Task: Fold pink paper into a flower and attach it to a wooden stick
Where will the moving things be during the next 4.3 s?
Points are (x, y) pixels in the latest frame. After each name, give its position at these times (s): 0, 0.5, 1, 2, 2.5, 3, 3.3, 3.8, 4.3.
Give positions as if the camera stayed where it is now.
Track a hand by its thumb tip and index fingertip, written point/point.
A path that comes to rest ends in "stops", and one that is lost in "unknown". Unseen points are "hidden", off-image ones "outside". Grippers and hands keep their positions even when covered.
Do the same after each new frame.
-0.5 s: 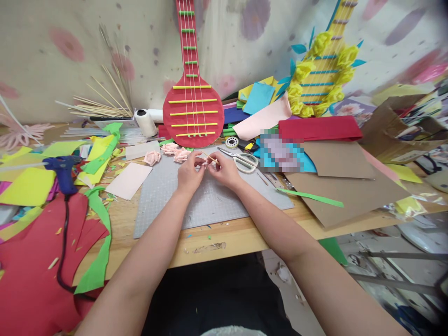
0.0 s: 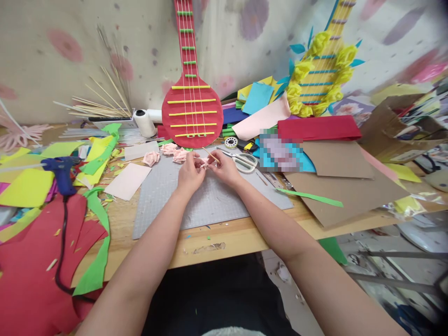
right hand: (208, 166)/(208, 159) (207, 169)/(205, 162) (209, 167)/(206, 162) (203, 169)/(204, 165) (207, 167)/(205, 161) (204, 170)/(205, 165) (204, 169)/(205, 165) (214, 159)/(216, 163) (211, 166)/(214, 170)

